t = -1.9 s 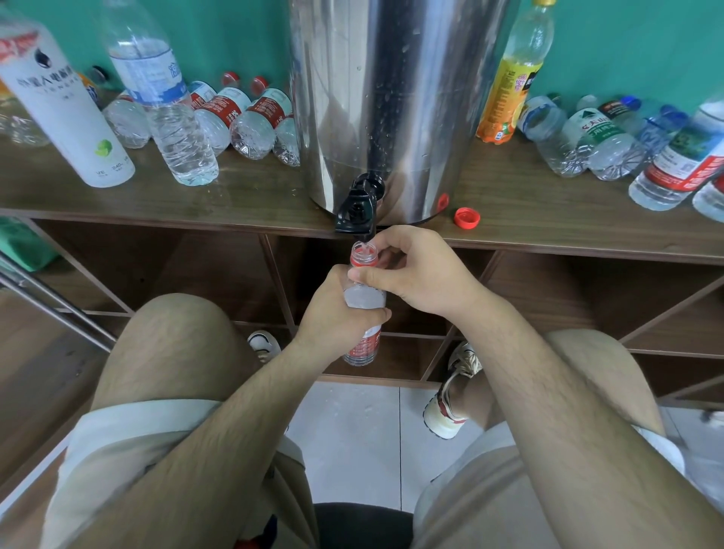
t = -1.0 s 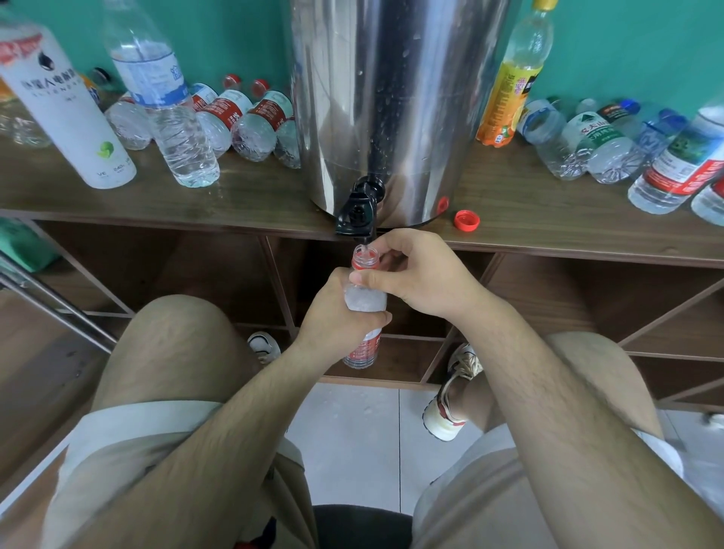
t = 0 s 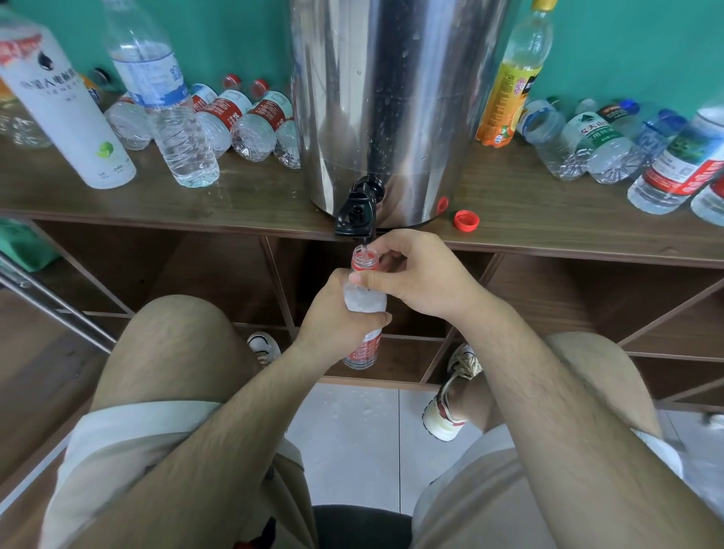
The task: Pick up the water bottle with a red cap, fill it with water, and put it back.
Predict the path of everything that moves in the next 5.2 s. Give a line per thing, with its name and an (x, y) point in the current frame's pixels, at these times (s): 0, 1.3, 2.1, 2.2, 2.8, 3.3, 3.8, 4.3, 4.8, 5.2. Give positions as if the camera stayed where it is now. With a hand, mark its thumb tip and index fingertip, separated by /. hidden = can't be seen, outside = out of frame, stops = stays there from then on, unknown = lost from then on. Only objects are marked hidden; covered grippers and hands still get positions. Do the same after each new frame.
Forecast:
red-label water bottle: (363, 307) (364, 308) (360, 304) (359, 303) (360, 303) (360, 301) (362, 301) (360, 304) (361, 318) (362, 321)
red bottle cap: (466, 221) (466, 221) (466, 221) hidden hidden hidden (466, 219) (420, 250) (384, 273) (389, 275)
black dispenser tap lever: (356, 215) (356, 215) (356, 215) (356, 215) (354, 217) (356, 169) stops
left hand: (387, 309)/(367, 283) (381, 308)/(363, 282) (385, 309)/(360, 277) (385, 308)/(359, 278) (390, 310)/(362, 277) (388, 308)/(364, 275) (389, 309)/(365, 275) (384, 317)/(365, 280) (381, 330)/(369, 293) (387, 335)/(374, 292)
right hand: (351, 275)/(360, 264) (351, 275)/(358, 263) (365, 256)/(380, 230) (382, 233)/(396, 203) (369, 233)/(357, 209) (399, 152)/(384, 170) (449, 226)/(475, 197) (418, 268)/(417, 242) (391, 287)/(374, 259) (370, 272)/(401, 277)

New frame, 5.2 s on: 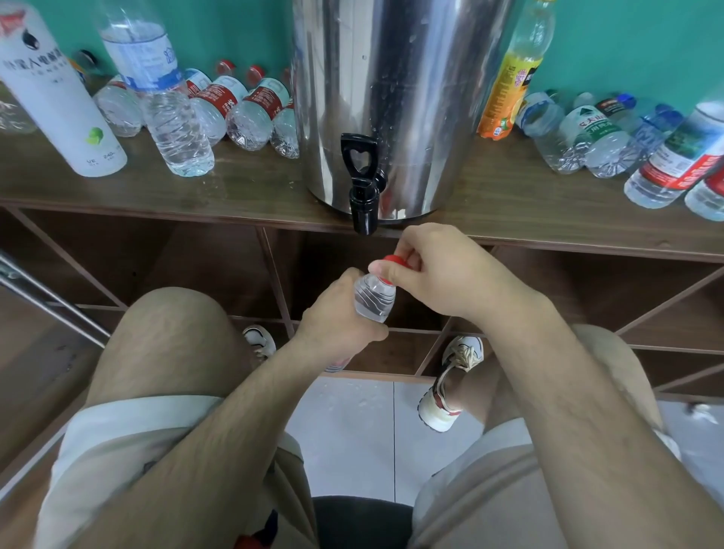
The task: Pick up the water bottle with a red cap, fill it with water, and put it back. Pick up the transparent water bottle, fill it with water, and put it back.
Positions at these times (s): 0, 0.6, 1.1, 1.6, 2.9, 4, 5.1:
red-label water bottle: (363, 314) (363, 317) (372, 314) (454, 275) (513, 66) (499, 86) (499, 86)
red bottle cap: (393, 266) (388, 275) (395, 259) (498, 186) outside outside hidden
clear bottle with pale blue label: (550, 134) (550, 134) (550, 134) (550, 134) (564, 106) (578, 155) (342, 294)
white bottle cap: hidden hidden hidden hidden (553, 69) (594, 69) (427, 284)
left hand: (387, 328)/(374, 284) (384, 338)/(381, 295) (397, 325)/(379, 280) (492, 280)/(463, 232) (531, 108)/(517, 97) (591, 131)/(552, 140) (372, 320)/(373, 270)
right hand: (370, 264)/(402, 269) (367, 261)/(410, 288) (378, 239)/(410, 281) (508, 258)/(495, 231) (513, 128)/(520, 99) (557, 202)/(600, 157) (423, 271)/(431, 294)

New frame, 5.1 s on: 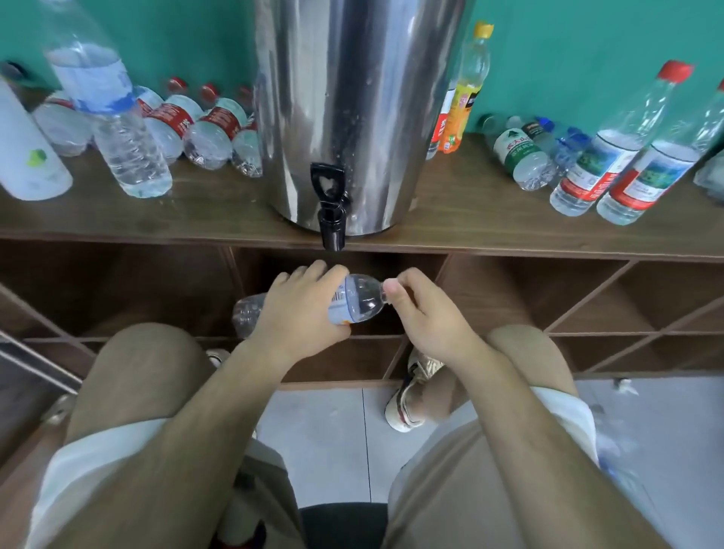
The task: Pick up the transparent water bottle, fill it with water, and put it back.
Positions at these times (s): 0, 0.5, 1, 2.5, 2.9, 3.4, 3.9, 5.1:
clear bottle with pale blue label: (311, 307) (330, 313) (335, 312) (326, 309) (329, 305) (332, 304) (330, 304) (330, 299)
white bottle cap: (391, 292) (436, 229) (423, 221) stops
black dispenser tap lever: (328, 183) (328, 183) (328, 183) (321, 222) (326, 227) stops
left hand: (342, 329)/(340, 282) (362, 328)/(348, 280) (364, 325)/(346, 281) (351, 307)/(343, 267) (360, 302)/(349, 266) (350, 310)/(342, 270) (353, 308)/(337, 271) (352, 308)/(337, 260)
right hand: (387, 280)/(396, 302) (428, 233)/(438, 221) (423, 227)/(431, 215) (341, 244)/(319, 217) (321, 254)/(341, 202) (319, 247)/(340, 203) (341, 261)/(337, 201) (366, 255)/(335, 197)

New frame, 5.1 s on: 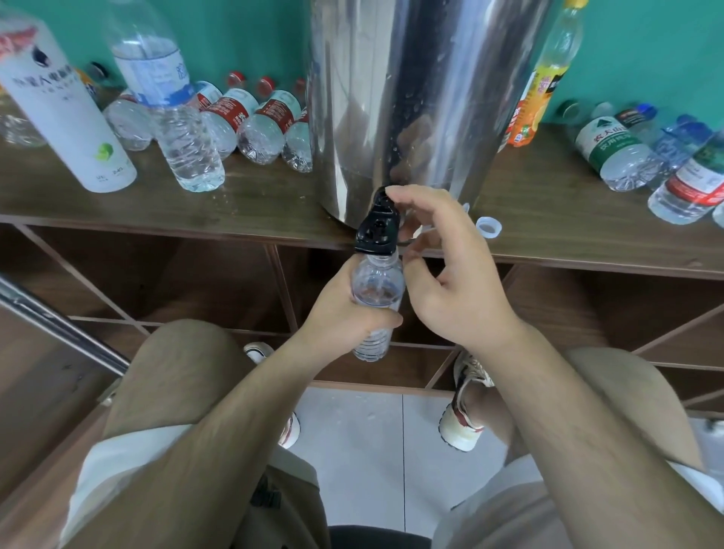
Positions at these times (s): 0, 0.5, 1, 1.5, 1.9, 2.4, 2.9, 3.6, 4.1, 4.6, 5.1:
left hand: (399, 319)/(386, 265) (398, 325)/(384, 271) (398, 336)/(385, 283) (395, 335)/(383, 279) (398, 336)/(385, 280) stops
right hand: (420, 263)/(390, 197) (428, 265)/(391, 196) (419, 267)/(401, 211) (375, 287)/(382, 266) stops

